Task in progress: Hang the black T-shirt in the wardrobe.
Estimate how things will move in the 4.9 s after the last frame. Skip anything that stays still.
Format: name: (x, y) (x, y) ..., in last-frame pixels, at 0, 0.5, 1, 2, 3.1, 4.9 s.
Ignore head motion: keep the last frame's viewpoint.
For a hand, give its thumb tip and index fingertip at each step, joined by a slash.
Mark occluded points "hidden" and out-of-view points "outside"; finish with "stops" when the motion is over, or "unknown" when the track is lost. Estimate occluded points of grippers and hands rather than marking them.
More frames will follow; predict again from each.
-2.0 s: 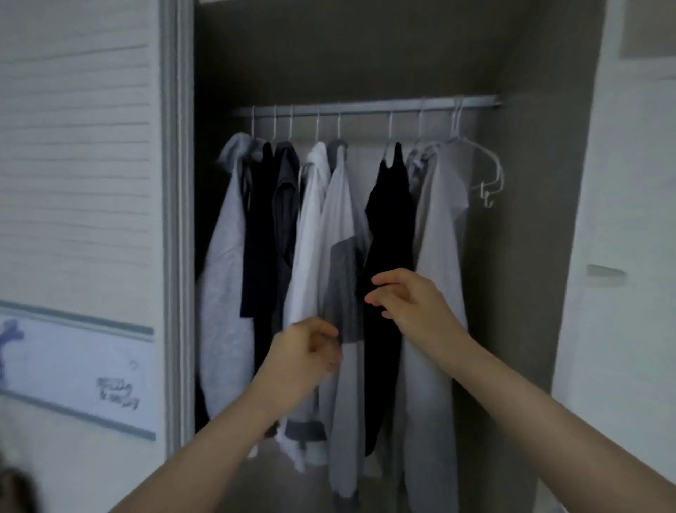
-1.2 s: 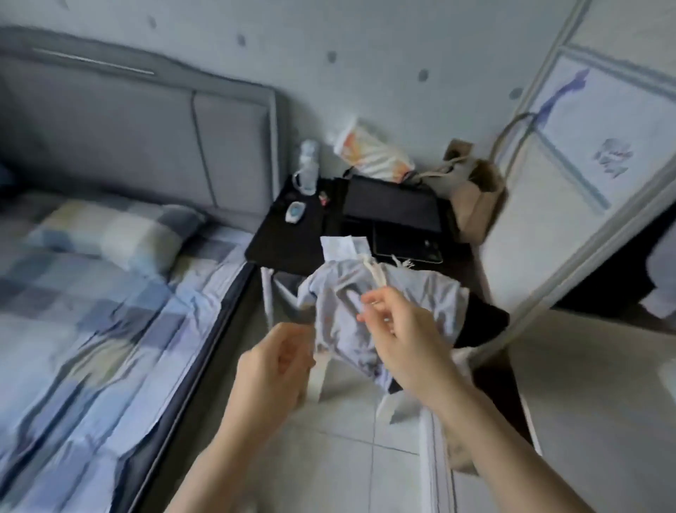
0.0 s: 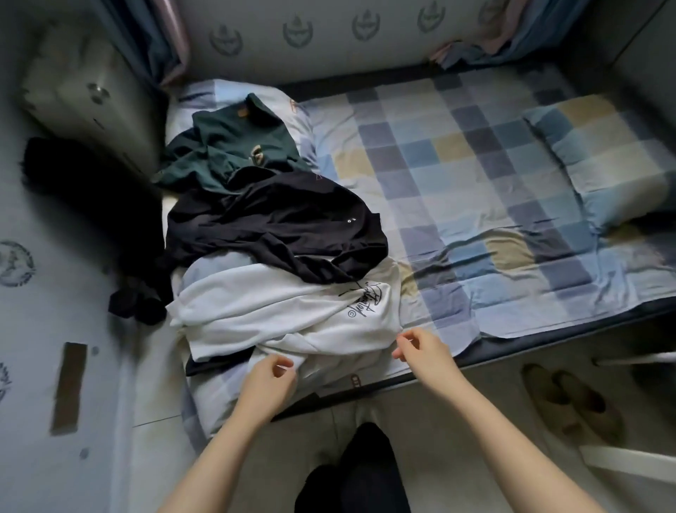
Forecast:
black long-sleeved T-shirt: (287, 227) (304, 215) (305, 222) (312, 237) (289, 239) hidden
left hand: (292, 374)/(296, 370) (340, 267)/(338, 250) (346, 271)/(346, 269) (323, 231)/(329, 239) (320, 254)/(335, 248) unknown
right hand: (399, 339)/(394, 342) (392, 250)/(388, 256) (386, 247)/(386, 261) (356, 267)/(346, 270) (349, 275)/(339, 273) unknown

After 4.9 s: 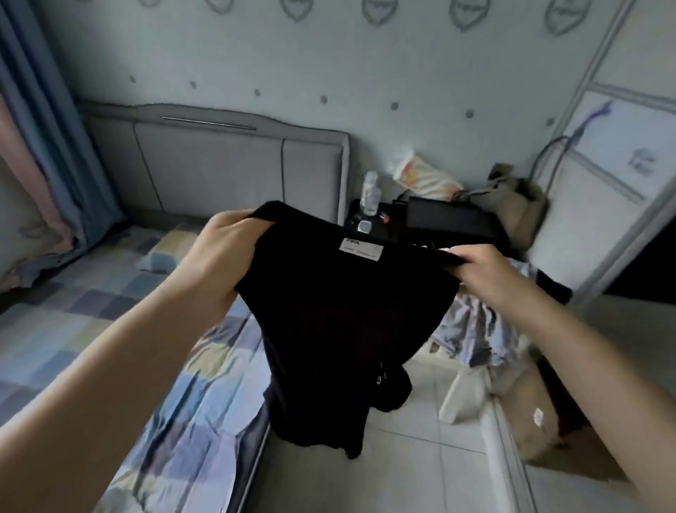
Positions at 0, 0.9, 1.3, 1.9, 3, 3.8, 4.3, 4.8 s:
black long-sleeved T-shirt: (333, 323) (606, 283) outside outside outside outside outside outside
left hand: (278, 222)/(291, 230) (586, 181)/(597, 184) outside outside outside outside outside outside
right hand: (436, 264)/(442, 280) outside outside outside unknown

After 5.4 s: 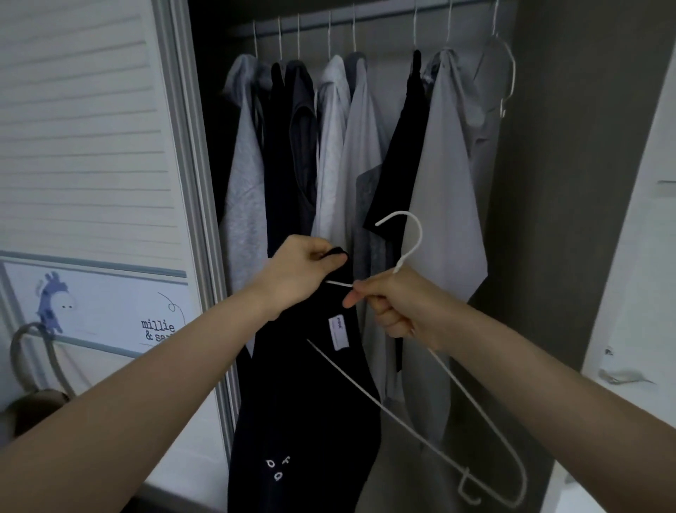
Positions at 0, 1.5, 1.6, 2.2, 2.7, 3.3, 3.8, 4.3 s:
black long-sleeved T-shirt: (306, 407) (255, 404) (254, 397) (239, 397) (229, 403) (238, 425) (275, 434) (305, 413)
white wire hanger: (401, 344) (315, 269) (313, 257) (288, 236) (267, 235) (235, 271) (272, 287) (310, 263)
left hand: (341, 254)/(332, 272) (293, 233)/(299, 234) (292, 223)/(298, 223) (251, 205)/(261, 208) (228, 205)/(239, 207) (184, 251)/(192, 253) (251, 280)/(258, 282) (205, 279)/(200, 299)
right hand: (355, 284)/(346, 304) (342, 320)/(329, 320) (330, 346)/(318, 328) (307, 375)/(310, 384) (334, 344)/(310, 325) (366, 367)/(372, 367) (343, 296)/(342, 303) (397, 284)/(396, 291)

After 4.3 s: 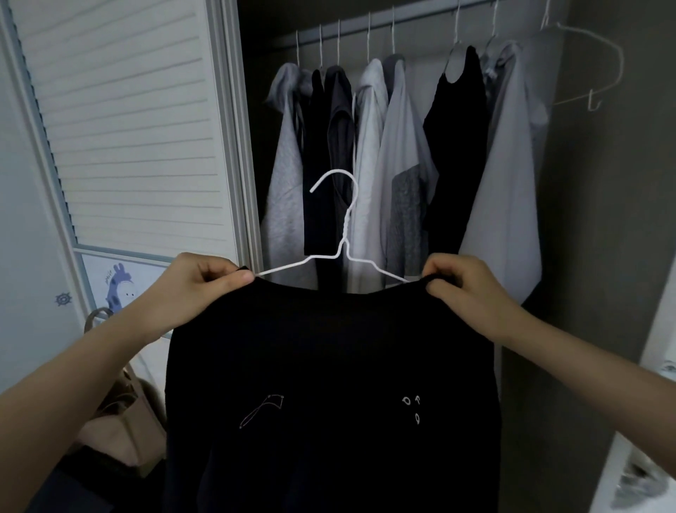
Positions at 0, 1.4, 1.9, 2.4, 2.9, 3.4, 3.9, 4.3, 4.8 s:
black long-sleeved T-shirt: (336, 402) (340, 383) (363, 378) (546, 359) (672, 332) (558, 266) (560, 260) (563, 251) (582, 289)
white wire hanger: (344, 259) (353, 245) (351, 228) (486, 134) (613, 17) (533, 32) (601, 33) (538, 57) (617, 51)
left hand: (248, 272)/(243, 291) (280, 250)/(268, 274) (297, 240)/(293, 260) (388, 250)/(396, 227) (660, 206)/(674, 175) (670, 238)/(616, 131) (601, 194)/(635, 132) (596, 223)/(627, 191) (632, 250)/(665, 236)
right hand: (430, 284)/(428, 290) (419, 263)/(414, 266) (416, 250)/(408, 273) (571, 122)/(571, 164) outside (562, 44)/(573, 56) (648, 11)/(646, 13) (588, 55)/(598, 69) outside

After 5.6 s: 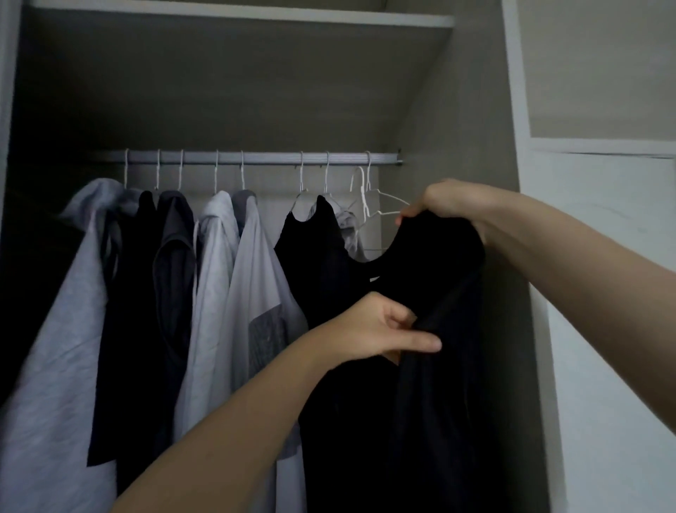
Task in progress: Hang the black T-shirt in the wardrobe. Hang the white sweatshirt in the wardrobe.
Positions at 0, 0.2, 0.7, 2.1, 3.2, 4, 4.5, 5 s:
black long-sleeved T-shirt: (412, 376) (406, 353) (456, 350) (363, 329) (405, 491) hidden hidden hidden
white wire hanger: (369, 217) (375, 221) (414, 225) (355, 195) (365, 194) hidden hidden hidden
left hand: (435, 340)/(429, 345) (341, 224)/(350, 252) (367, 238)/(380, 231) (364, 262)/(355, 263) (276, 466)/(279, 445) unknown
right hand: (398, 217)/(407, 227) (399, 228)/(410, 229) (445, 231)/(448, 237) (357, 201)/(352, 202) (360, 394)/(345, 382) unknown

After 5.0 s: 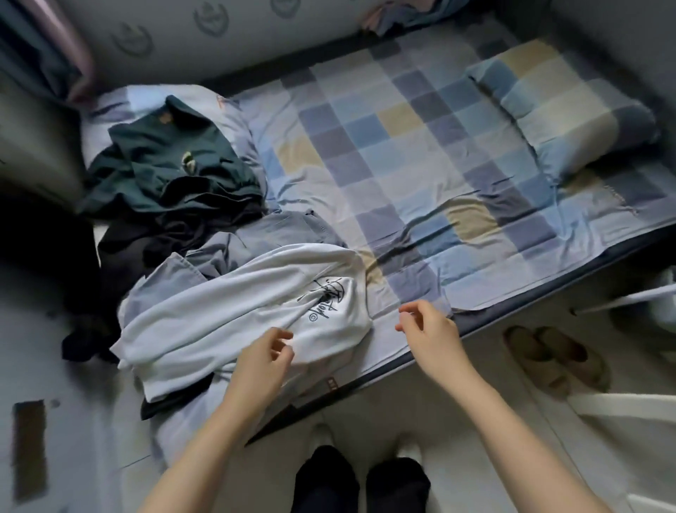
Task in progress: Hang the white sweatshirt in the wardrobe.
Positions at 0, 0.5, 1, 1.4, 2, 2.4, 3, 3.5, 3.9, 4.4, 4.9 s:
white sweatshirt: (248, 315) (253, 319) (264, 324) (258, 336) (272, 329) (281, 337) (442, 483) outside hidden hidden hidden
left hand: (289, 349)/(297, 341) (248, 290)/(241, 276) (255, 278)/(257, 276) (285, 374)/(280, 365) (295, 271)/(300, 271) (318, 299)/(307, 290) (374, 289)/(341, 287) outside unknown
right hand: (403, 315)/(398, 316) (352, 303)/(348, 307) (331, 256)/(332, 270) (342, 262)/(339, 272) (323, 265)/(322, 263) (298, 272)/(294, 288) unknown

